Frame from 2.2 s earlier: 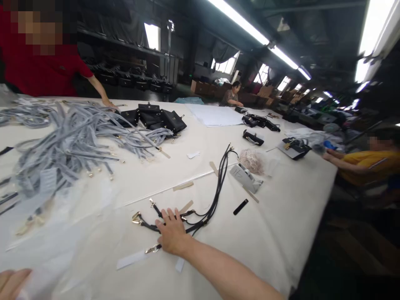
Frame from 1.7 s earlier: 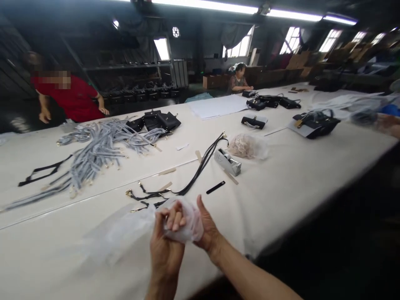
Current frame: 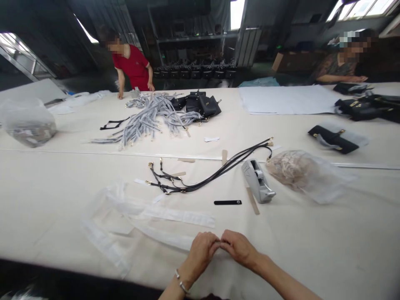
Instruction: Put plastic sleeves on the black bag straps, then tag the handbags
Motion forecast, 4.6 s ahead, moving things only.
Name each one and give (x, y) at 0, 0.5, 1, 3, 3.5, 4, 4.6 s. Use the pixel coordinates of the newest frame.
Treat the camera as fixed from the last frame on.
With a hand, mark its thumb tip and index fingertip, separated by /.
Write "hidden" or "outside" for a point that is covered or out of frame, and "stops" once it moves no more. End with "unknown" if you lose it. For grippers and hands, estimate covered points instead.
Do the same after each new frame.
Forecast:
black strap with gold clasps: hidden (226, 170) (221, 171) outside outside outside hidden
long translucent plastic sleeve: (166, 237) (170, 247) (173, 249) outside hidden hidden hidden
left hand: (217, 245)/(220, 245) (215, 233)/(215, 235) (212, 231)/(214, 229) outside unknown
right hand: (223, 243)/(224, 248) (204, 185)/(203, 185) (194, 183)/(196, 181) outside/(395, 260) (341, 221)/(341, 219) (394, 257)/(387, 258) unknown

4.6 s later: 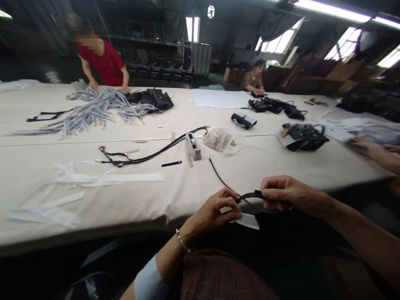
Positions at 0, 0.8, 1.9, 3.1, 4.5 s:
black strap with gold clasps: (250, 197) (235, 207) (235, 192) (213, 200) (270, 204)
long translucent plastic sleeve: (247, 220) (234, 236) (195, 206) (192, 213) (199, 235)
left hand: (242, 216)/(242, 217) (226, 235)/(230, 233) (201, 198)/(199, 200) (186, 206)/(197, 215) (215, 234)/(220, 233)
right hand: (259, 193)/(264, 200) (235, 228)/(240, 231) (243, 185)/(242, 203) (214, 199)/(221, 215) (241, 227)/(241, 231)

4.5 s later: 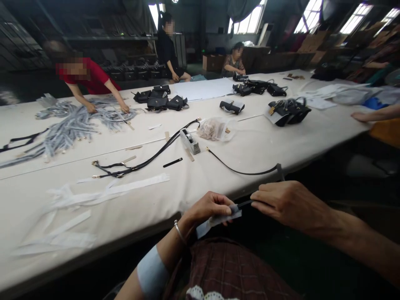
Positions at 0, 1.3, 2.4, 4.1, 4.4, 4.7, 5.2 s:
black strap with gold clasps: (275, 175) (242, 188) (321, 203) hidden hidden outside outside
long translucent plastic sleeve: (219, 218) (228, 198) (294, 209) hidden hidden outside outside
left hand: (233, 213)/(236, 212) (234, 198)/(231, 197) (259, 209)/(257, 213) outside outside outside outside
right hand: (255, 201)/(254, 204) (252, 193)/(256, 197) (381, 178)/(393, 189) outside outside outside outside

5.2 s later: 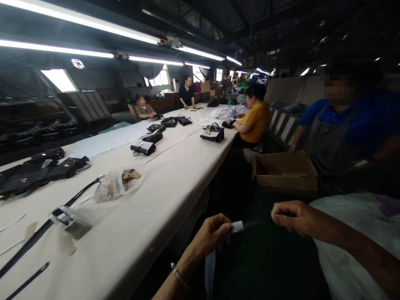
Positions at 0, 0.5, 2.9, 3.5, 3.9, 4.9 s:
black strap with gold clasps: (253, 223) hidden (199, 239) (107, 232) (112, 231) (98, 231)
long translucent plastic sleeve: (236, 227) hidden (188, 253) (99, 243) (107, 237) (85, 245)
left hand: (233, 223)/(231, 232) (280, 229)/(282, 240) outside outside outside outside
right hand: (270, 219)/(278, 227) (260, 214)/(250, 201) unknown

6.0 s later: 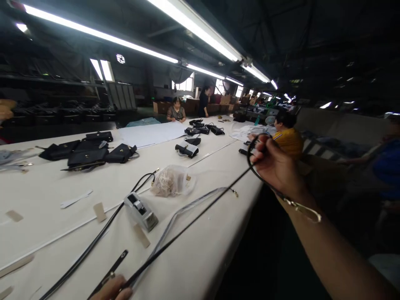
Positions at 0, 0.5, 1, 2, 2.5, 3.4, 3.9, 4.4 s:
black strap with gold clasps: (212, 203) hidden hidden outside outside outside (207, 293) outside
right hand: (268, 139)/(265, 138) (311, 257)/(309, 262) outside outside outside outside (202, 283)/(191, 295) outside

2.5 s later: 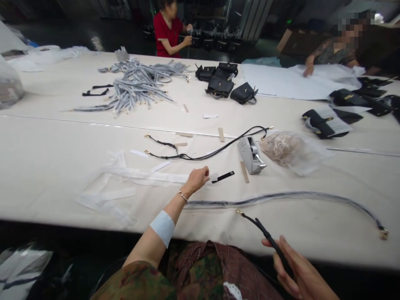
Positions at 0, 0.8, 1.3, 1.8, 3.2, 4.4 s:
black strap with gold clasps: (272, 242) (297, 259) (346, 285) outside outside outside
long translucent plastic sleeve: (166, 178) (182, 148) (235, 199) outside outside outside
left hand: (208, 178)/(209, 175) (194, 137)/(192, 139) unknown
right hand: (280, 236)/(264, 241) (304, 247)/(281, 241) (358, 281)/(316, 261) outside unknown

